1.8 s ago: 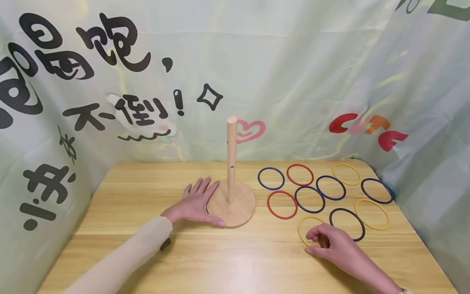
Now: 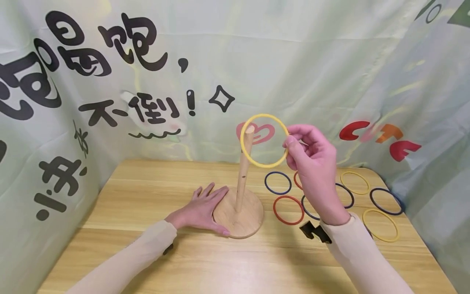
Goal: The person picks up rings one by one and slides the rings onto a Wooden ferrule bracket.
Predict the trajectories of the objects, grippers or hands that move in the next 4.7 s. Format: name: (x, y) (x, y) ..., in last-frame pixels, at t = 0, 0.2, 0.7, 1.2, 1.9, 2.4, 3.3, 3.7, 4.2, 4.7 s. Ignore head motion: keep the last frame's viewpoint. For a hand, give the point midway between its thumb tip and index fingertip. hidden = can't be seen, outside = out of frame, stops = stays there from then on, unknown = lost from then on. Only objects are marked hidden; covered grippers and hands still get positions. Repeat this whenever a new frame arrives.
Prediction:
yellow plastic ring: (265, 140) (255, 138) (245, 160) (241, 186) (237, 211) (240, 212) stops
red plastic ring: (289, 210) (289, 210) (289, 210) (289, 210) (289, 210) (289, 210) (288, 209) (285, 209) (279, 213) (262, 214)
right hand: (290, 135) (281, 132) (265, 153) (260, 181) (253, 202) (257, 206) (286, 222) (285, 222) (286, 215) (278, 204)

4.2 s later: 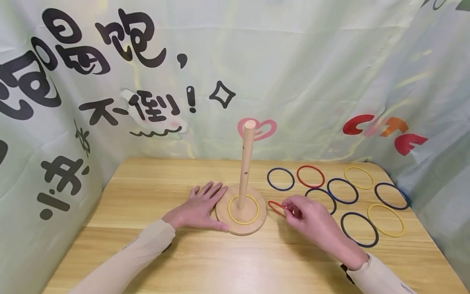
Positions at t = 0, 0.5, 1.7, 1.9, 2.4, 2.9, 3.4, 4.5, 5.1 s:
red plastic ring: (282, 210) (264, 211) (254, 145) (251, 145) (243, 169) (243, 193) (244, 207) (246, 211) (246, 211)
right hand: (289, 212) (281, 201) (280, 138) (276, 140) (265, 163) (260, 187) (259, 201) (281, 191) (282, 197)

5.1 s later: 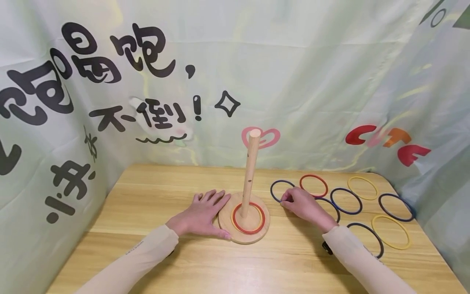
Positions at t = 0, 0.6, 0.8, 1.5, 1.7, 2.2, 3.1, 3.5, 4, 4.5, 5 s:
blue plastic ring: (283, 191) (281, 197) (281, 200) (274, 215) (268, 212) (258, 183) (255, 155) (249, 181) (246, 205) (246, 216) (246, 217)
right hand: (285, 205) (289, 205) (292, 205) (289, 212) (287, 207) (286, 176) (276, 150) (267, 176) (262, 198) (260, 209) (283, 206)

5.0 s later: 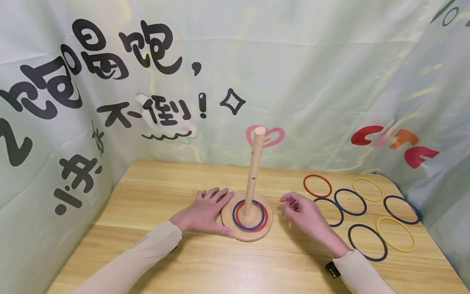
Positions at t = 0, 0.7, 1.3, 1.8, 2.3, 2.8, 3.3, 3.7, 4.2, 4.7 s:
blue plastic ring: (328, 212) (327, 211) (318, 212) (304, 211) (286, 216) (275, 198) (265, 155) (261, 150) (251, 173) (249, 201)
right hand: (286, 205) (324, 218) (316, 224) (312, 214) (302, 205) (295, 186) (289, 149) (283, 145) (269, 168) (265, 194)

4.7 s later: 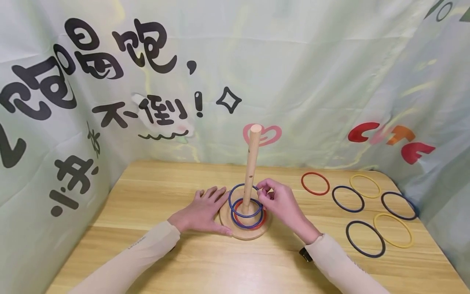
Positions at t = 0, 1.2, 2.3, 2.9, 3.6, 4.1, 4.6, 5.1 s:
blue plastic ring: (246, 200) (248, 212) stops
red plastic ring: (315, 183) (315, 183) (310, 186) (297, 195) (274, 211) (267, 179) (259, 145) (248, 162)
right hand: (262, 193) (278, 196) (309, 196) (302, 201) (288, 200) (290, 171) (285, 139) (270, 157)

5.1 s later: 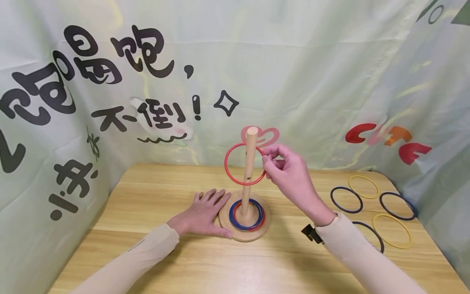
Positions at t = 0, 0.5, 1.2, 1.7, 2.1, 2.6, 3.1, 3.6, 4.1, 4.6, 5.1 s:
red plastic ring: (245, 164) (244, 191) (247, 210) stops
blue plastic ring: (365, 239) (365, 239) (365, 239) (365, 239) (365, 239) (364, 239) (362, 239) (352, 233) (317, 216) (291, 206) (275, 180)
right hand: (267, 159) (263, 185) (263, 203) (268, 205) (298, 208) (340, 229) (356, 244) (345, 238) (329, 216) (311, 199) (298, 171)

